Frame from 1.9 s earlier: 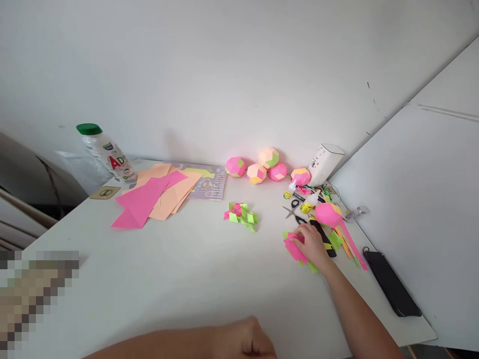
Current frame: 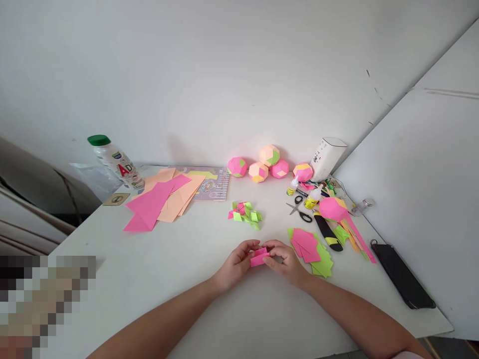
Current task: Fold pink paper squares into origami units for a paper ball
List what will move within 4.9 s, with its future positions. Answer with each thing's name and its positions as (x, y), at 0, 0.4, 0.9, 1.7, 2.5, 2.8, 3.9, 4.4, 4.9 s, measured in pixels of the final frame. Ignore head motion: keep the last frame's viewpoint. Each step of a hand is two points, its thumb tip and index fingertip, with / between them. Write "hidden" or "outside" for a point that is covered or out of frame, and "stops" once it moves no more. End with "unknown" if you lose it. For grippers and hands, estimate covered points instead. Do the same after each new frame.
left hand: (256, 253)/(259, 244) (261, 256)/(255, 240) (265, 260)/(265, 257) (265, 260)/(264, 262) (265, 261)/(263, 265) stops

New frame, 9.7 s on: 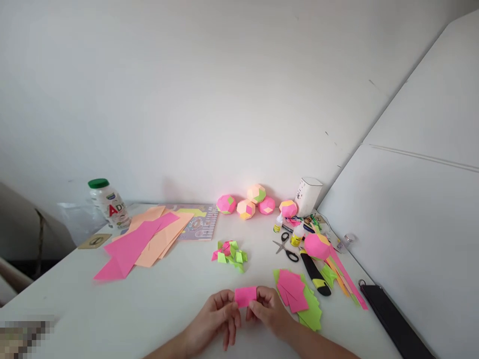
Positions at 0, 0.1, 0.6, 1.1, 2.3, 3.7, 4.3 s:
small pink paper square: (245, 296) (244, 297) (240, 283) (238, 281) (234, 289) (237, 292) (231, 283)
left hand: (241, 301)/(238, 308) (243, 302)/(239, 309) (238, 290)/(233, 296) (230, 287)/(228, 291) (230, 289)/(235, 289) (234, 287)/(232, 304) (226, 277)/(229, 295)
right hand: (250, 303)/(248, 308) (249, 304)/(247, 307) (239, 289)/(240, 293) (239, 288)/(243, 291) (235, 294)/(235, 288) (245, 280)/(243, 277) (238, 299)/(232, 284)

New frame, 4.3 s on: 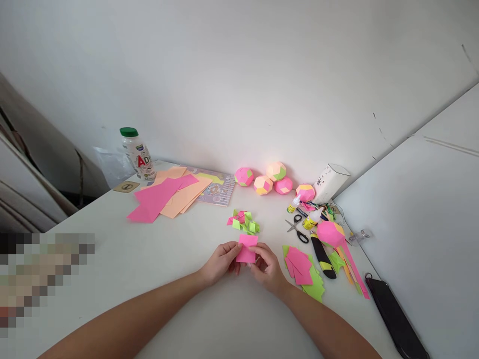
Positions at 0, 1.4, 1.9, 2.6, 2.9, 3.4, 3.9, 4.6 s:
left hand: (244, 243)/(244, 259) (250, 257)/(251, 261) (248, 252)/(248, 257) (249, 253)/(249, 259) (250, 255)/(251, 258) (250, 254)/(250, 260) stops
right hand: (251, 264)/(247, 250) (254, 255)/(254, 258) (254, 254)/(252, 248) (254, 253)/(251, 259) (254, 253)/(251, 260) (253, 253)/(253, 262) (253, 254)/(252, 262) (259, 254)/(260, 257)

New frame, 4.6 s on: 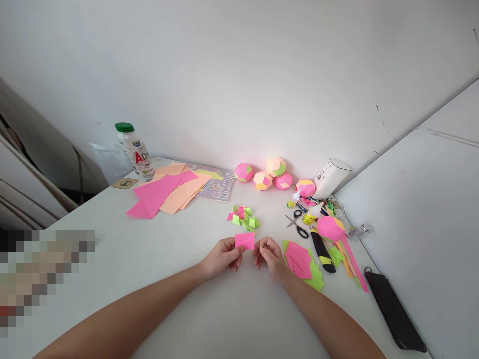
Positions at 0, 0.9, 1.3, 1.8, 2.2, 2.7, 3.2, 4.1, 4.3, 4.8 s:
small pink paper square: (245, 241) (250, 249) (247, 243) (251, 244) (252, 243) (251, 244) (253, 247) (249, 258) (247, 255) (250, 253)
left hand: (246, 248)/(246, 252) (250, 254)/(248, 258) (247, 248)/(248, 252) (248, 252)/(246, 257) (247, 249)/(241, 247) (243, 252)/(245, 246) (246, 251)/(250, 252) (248, 258)/(257, 249) (248, 257)/(258, 248) (248, 253)/(256, 252)
right hand: (259, 249)/(259, 252) (250, 255)/(248, 256) (260, 247)/(263, 251) (252, 252)/(250, 245) (254, 250)/(251, 241) (257, 255)/(250, 242) (254, 250)/(253, 251) (250, 258)/(254, 262) (250, 256)/(251, 262) (252, 254)/(254, 255)

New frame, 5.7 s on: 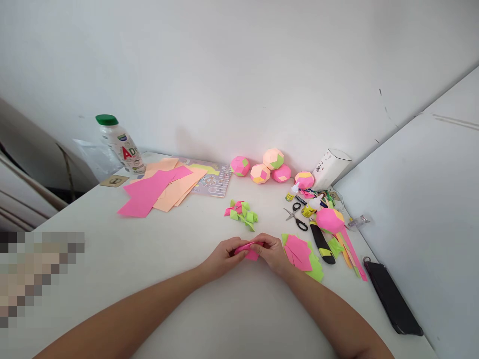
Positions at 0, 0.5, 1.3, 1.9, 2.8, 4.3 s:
left hand: (248, 251)/(254, 251) (249, 250)/(253, 256) (247, 251)/(246, 260) (245, 251)/(243, 263) (246, 250)/(245, 256) (248, 246)/(247, 245)

